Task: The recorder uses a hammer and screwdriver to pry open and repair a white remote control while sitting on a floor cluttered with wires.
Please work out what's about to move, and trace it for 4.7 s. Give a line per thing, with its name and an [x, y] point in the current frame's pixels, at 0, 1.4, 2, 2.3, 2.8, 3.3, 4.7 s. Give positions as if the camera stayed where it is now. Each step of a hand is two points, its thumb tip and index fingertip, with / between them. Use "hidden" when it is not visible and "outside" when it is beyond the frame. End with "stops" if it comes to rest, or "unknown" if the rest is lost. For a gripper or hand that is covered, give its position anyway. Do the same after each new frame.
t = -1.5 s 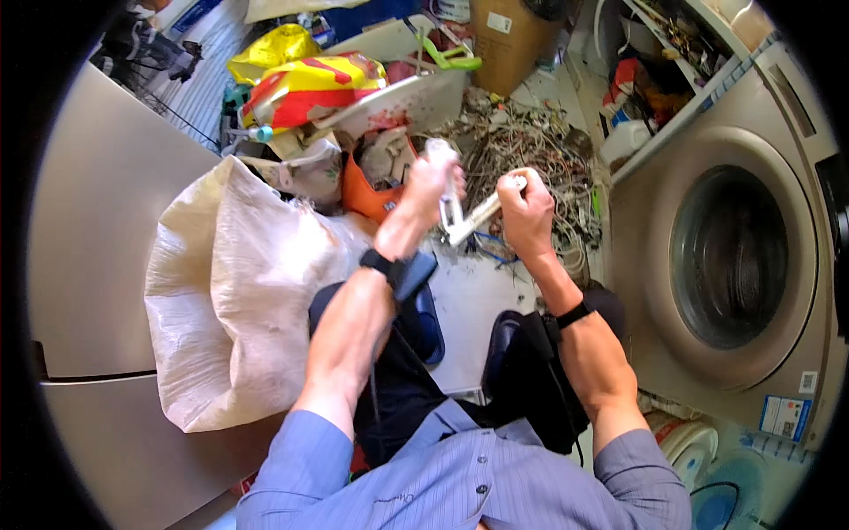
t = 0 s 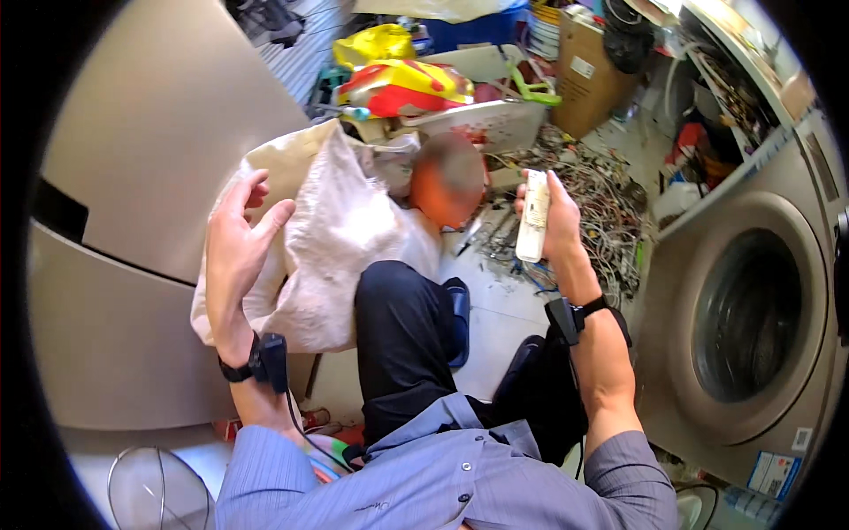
white remote control body with circuit board: [533, 216] [554, 250] [557, 250] [568, 225] [577, 202] [565, 229] [561, 226]
left hand: [287, 200]/[269, 173] [563, 243]/[563, 243] [557, 253]/[560, 248] [576, 209]/[585, 208] [588, 174]/[597, 186] [583, 213]/[584, 220] [580, 210]/[586, 204]
right hand: [551, 170]/[524, 169] [575, 217]/[552, 215] [560, 224]/[550, 220] [596, 200]/[569, 199] [658, 284]/[653, 283] [586, 393]/[586, 393] [739, 197]/[745, 189]

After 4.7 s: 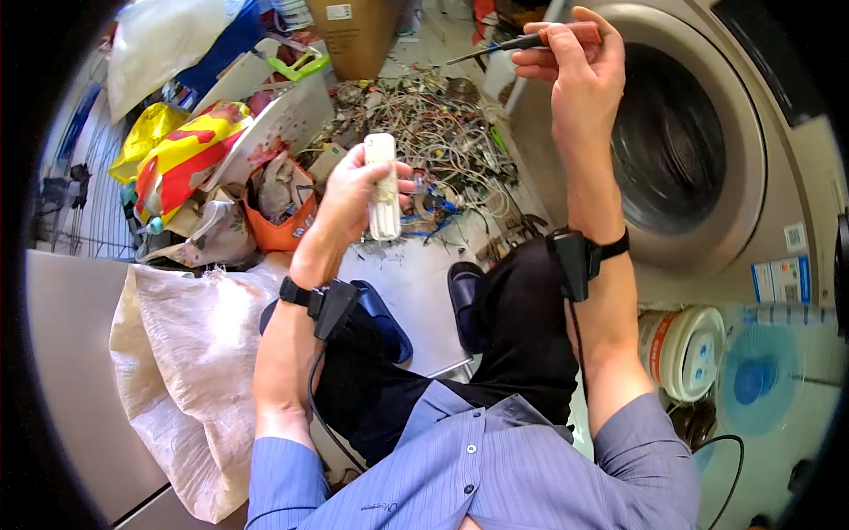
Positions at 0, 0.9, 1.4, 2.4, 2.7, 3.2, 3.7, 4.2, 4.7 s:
white remote control body with circuit board: [382, 187] [387, 223] [383, 229] [373, 188] [368, 186] stops
red-handled screwdriver: [531, 41] [410, 153] [390, 172] [384, 170] [386, 171] [379, 177] [377, 178] [371, 177] [378, 175]
left hand: [389, 158]/[393, 145] [400, 184]/[398, 177] [396, 178]/[398, 193] [380, 179]/[380, 185] [375, 175]/[377, 183] [376, 167]/[374, 191] [376, 166]/[371, 194] [371, 167]/[363, 190] [371, 169]/[363, 189]
right hand: [560, 26]/[562, 13] [412, 151]/[431, 115] [391, 175]/[401, 147] [389, 166]/[401, 148] [392, 171]/[402, 153] [385, 177]/[393, 161] [383, 176]/[390, 165] [378, 179]/[385, 169] [386, 166]/[397, 159]

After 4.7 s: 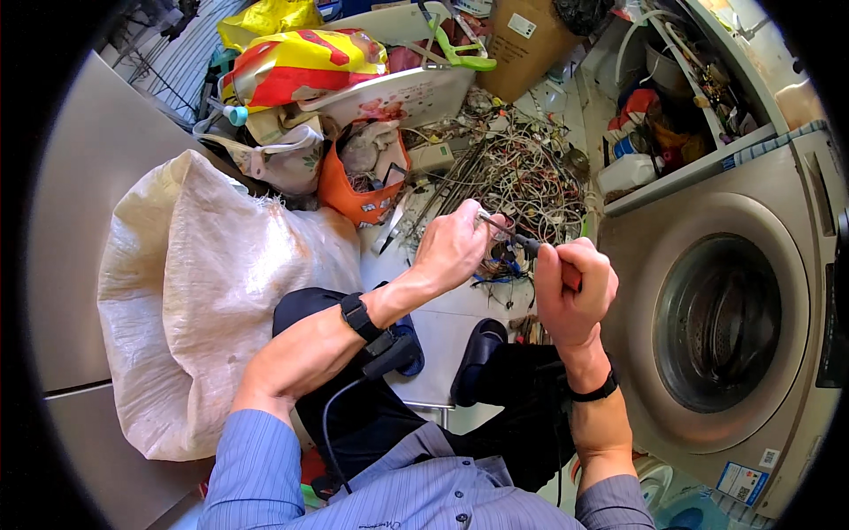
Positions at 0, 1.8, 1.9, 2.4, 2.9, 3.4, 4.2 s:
white remote control body with circuit board: [480, 221] [461, 198] [463, 199] [461, 195] [459, 195] [459, 194] [455, 187]
red-handled screwdriver: [531, 246] [516, 220] [517, 220] [519, 212] [514, 216] [517, 212] [509, 206]
left hand: [500, 214]/[476, 223] [474, 201]/[453, 190] [477, 203]/[457, 191] [473, 197]/[455, 183] [472, 198]/[453, 185] [470, 199]/[451, 187] [467, 187]/[448, 177]
right hand: [541, 242]/[560, 247] [524, 218]/[540, 220] [521, 219]/[541, 216] [525, 206]/[545, 206] [516, 210]/[532, 210] [524, 210]/[549, 195] [520, 217]/[531, 193]

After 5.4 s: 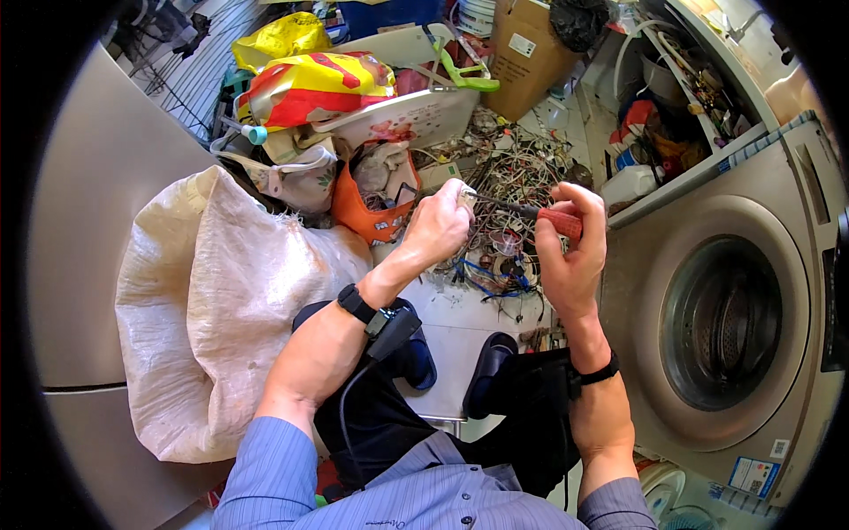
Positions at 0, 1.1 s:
white remote control body with circuit board: [466, 203] [483, 210]
left hand: [461, 203]/[461, 197] [483, 214]/[480, 202]
right hand: [551, 210]/[561, 189] [512, 208]/[517, 195]

